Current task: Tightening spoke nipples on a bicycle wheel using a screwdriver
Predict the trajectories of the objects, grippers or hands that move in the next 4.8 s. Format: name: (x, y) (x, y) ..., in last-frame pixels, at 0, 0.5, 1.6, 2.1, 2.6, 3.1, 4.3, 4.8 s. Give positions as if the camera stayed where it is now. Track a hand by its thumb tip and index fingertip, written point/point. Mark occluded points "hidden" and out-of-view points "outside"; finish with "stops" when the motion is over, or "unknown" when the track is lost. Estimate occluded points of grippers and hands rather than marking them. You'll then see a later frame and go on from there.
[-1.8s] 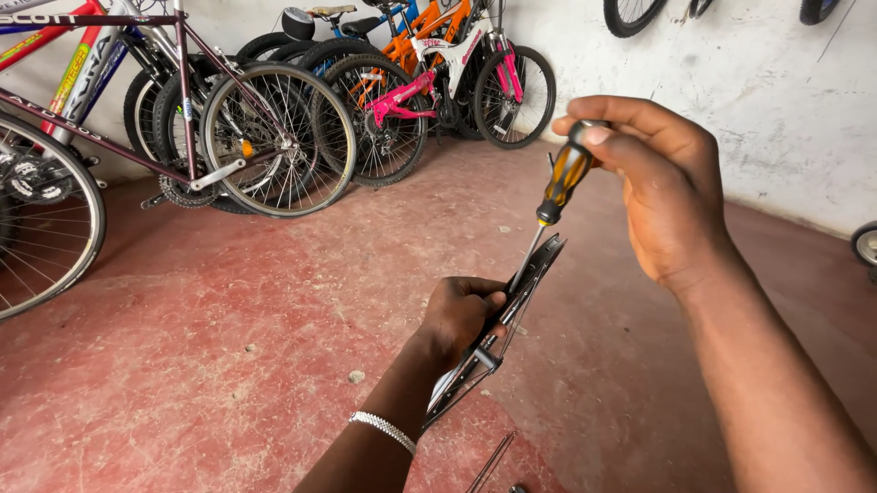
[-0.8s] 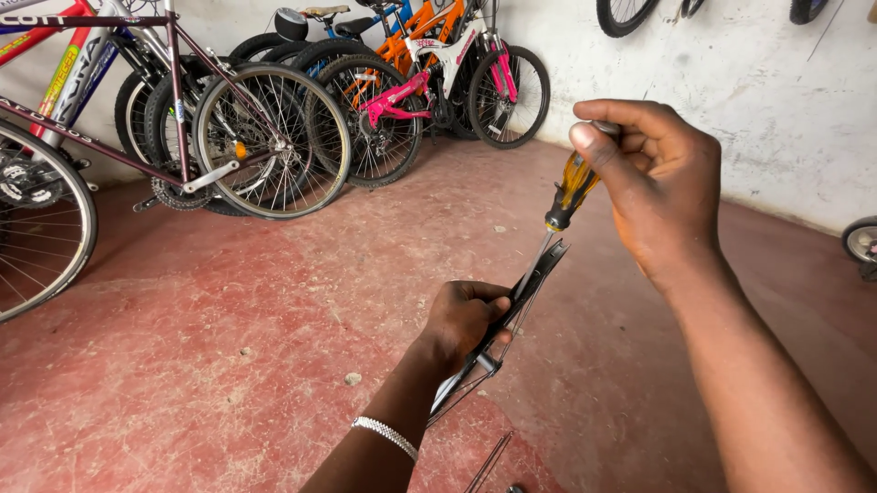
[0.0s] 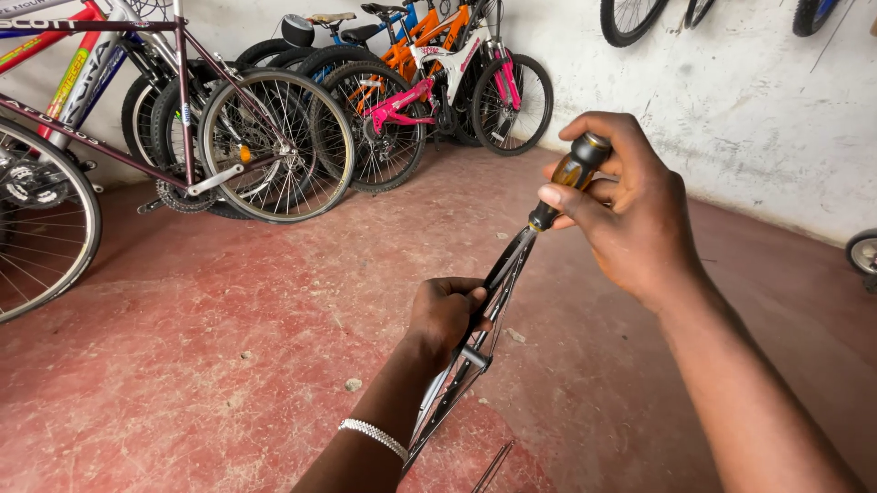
black and amber screwdriver: (545, 214) (552, 215) (540, 216) (540, 217) (554, 217) (537, 210) (580, 189) (545, 215)
right hand: (553, 199)/(570, 137) (567, 164)/(565, 124) (538, 197)/(554, 132) (539, 195)/(552, 133) (566, 164)/(571, 126) (555, 164)/(558, 119) (590, 169)/(615, 148) (543, 196)/(553, 177)

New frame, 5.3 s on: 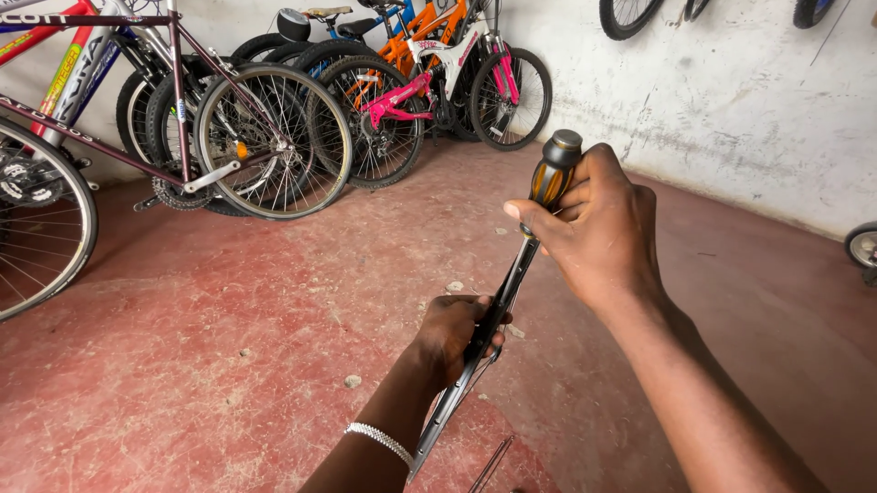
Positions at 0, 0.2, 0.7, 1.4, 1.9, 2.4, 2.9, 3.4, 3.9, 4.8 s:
black and amber screwdriver: (534, 218) (532, 220) (531, 220) (534, 219) (529, 216) (553, 228) (562, 216) (559, 215) (580, 205) (556, 211)
spoked bicycle wheel without tire: (473, 351) (474, 352) (475, 352) (474, 353) (474, 354) (472, 351) (477, 346) (485, 346) (496, 351) (480, 355)
left hand: (488, 297)/(496, 306) (490, 296)/(496, 305) (490, 295)/(498, 311) (488, 294)/(496, 308) (489, 294)/(497, 310) (483, 293)/(491, 305) (499, 313)/(507, 304) (504, 310)/(501, 327) (497, 317)/(509, 313) (493, 308)/(505, 298)
right hand: (520, 202)/(563, 184) (517, 211)/(570, 190) (529, 212)/(569, 91) (554, 186)/(569, 125) (562, 179)/(552, 127) (551, 179)/(568, 141) (560, 194)/(586, 127) (549, 196)/(568, 138) (576, 189)/(591, 167) (546, 191)/(575, 174)

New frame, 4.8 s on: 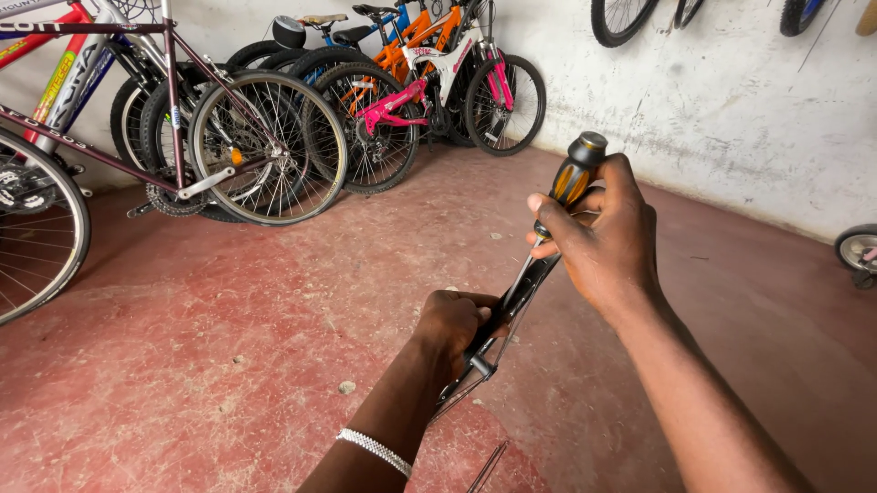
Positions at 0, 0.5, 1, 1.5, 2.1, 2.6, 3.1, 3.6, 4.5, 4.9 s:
black and amber screwdriver: (550, 216) (526, 223) (540, 219) (537, 220) (538, 219) (544, 216) (558, 219) (578, 203) (556, 210) (553, 210)
left hand: (489, 312)/(500, 302) (481, 309)/(497, 298) (474, 309)/(497, 300) (479, 310)/(503, 303) (482, 310)/(504, 301) (496, 318)/(507, 302) (504, 314)/(490, 334) (492, 311)/(495, 319) (490, 302)/(496, 312) (492, 302)/(498, 312)
right hand: (540, 196)/(568, 180) (521, 221)/(529, 181) (558, 177)/(562, 117) (552, 171)/(549, 122) (564, 162)/(553, 121) (564, 175)/(560, 115) (547, 200)/(550, 186) (574, 178)/(577, 171) (545, 190)/(550, 184) (535, 193)/(547, 183)

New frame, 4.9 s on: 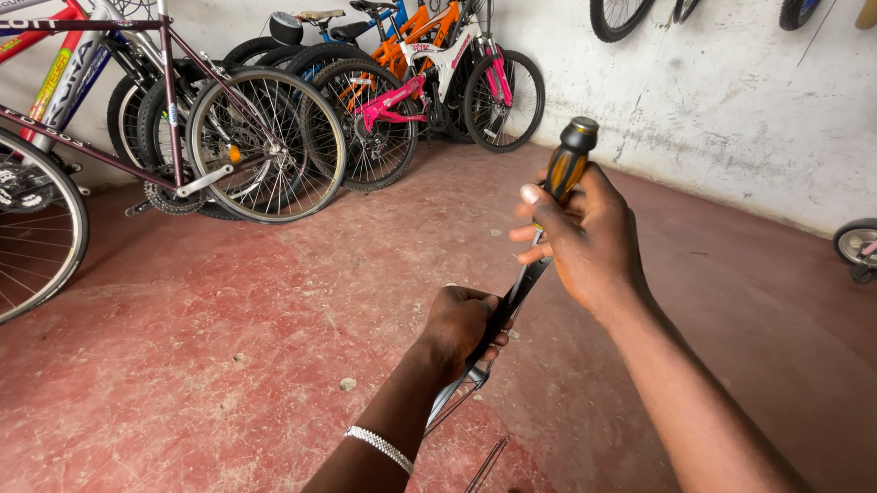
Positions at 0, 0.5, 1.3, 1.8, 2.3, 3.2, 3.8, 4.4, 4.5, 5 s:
black and amber screwdriver: (550, 205) (542, 208) (556, 215) (555, 217) (554, 216) (555, 212) (576, 198) (539, 209) stops
left hand: (490, 299)/(496, 310) (490, 301)/(505, 316) (497, 303)/(509, 319) (497, 304)/(510, 320) (500, 304)/(513, 320) (502, 306)/(514, 319) (495, 295)/(490, 326) (479, 297)/(481, 307) stops
right hand: (532, 189)/(543, 179) (546, 211)/(569, 105) (590, 148)/(593, 106) (595, 147)/(575, 115) (586, 144)/(573, 120) (551, 179)/(579, 106) (573, 189)/(581, 186) (532, 201)/(538, 200) (530, 202)/(536, 201) (521, 203)/(528, 203)

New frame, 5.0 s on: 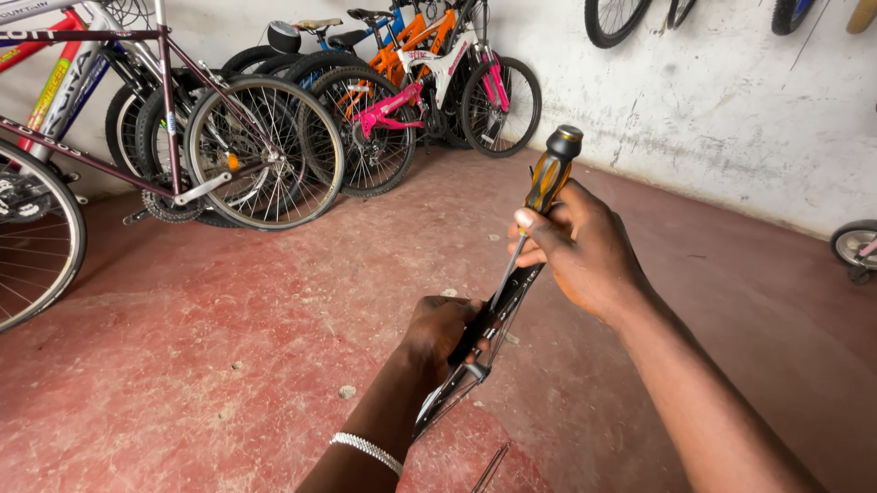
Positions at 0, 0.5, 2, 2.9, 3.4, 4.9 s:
black and amber screwdriver: (533, 215) (522, 216) (542, 221) (537, 219) (544, 213) (550, 231)
left hand: (478, 302)/(482, 311) (480, 301)/(489, 312) (500, 323)/(503, 316) (483, 310)/(490, 312) (479, 309)/(488, 310) (497, 318)/(507, 324)
right hand: (516, 209)/(523, 208) (519, 225)/(544, 112) (540, 189)/(563, 128) (525, 201)/(557, 180) (537, 196)/(565, 175) (536, 195)/(572, 167)

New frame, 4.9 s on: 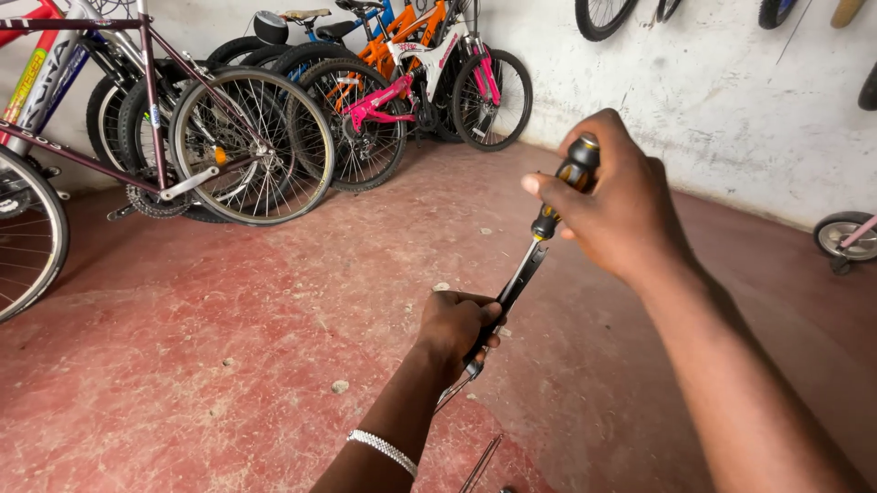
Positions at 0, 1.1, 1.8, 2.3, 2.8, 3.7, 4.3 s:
black and amber screwdriver: (547, 220) (548, 213) (535, 180) (517, 174) (513, 180) (513, 178) (536, 204)
spoked bicycle wheel without tire: (467, 360) (465, 369) (451, 374) (451, 372) (455, 379) (449, 363) (446, 375)
left hand: (493, 309)/(504, 315) (486, 300)/(500, 298) (499, 295)/(500, 276) (498, 291)/(499, 287) (505, 292)/(507, 289) (477, 296)/(483, 261) (469, 343)/(481, 313)
right hand: (533, 184)/(570, 156) (541, 133)/(558, 150) (554, 79)/(528, 93) (528, 97)/(528, 71) (515, 100)/(508, 83) (505, 175)/(533, 70) (529, 210)/(572, 108)

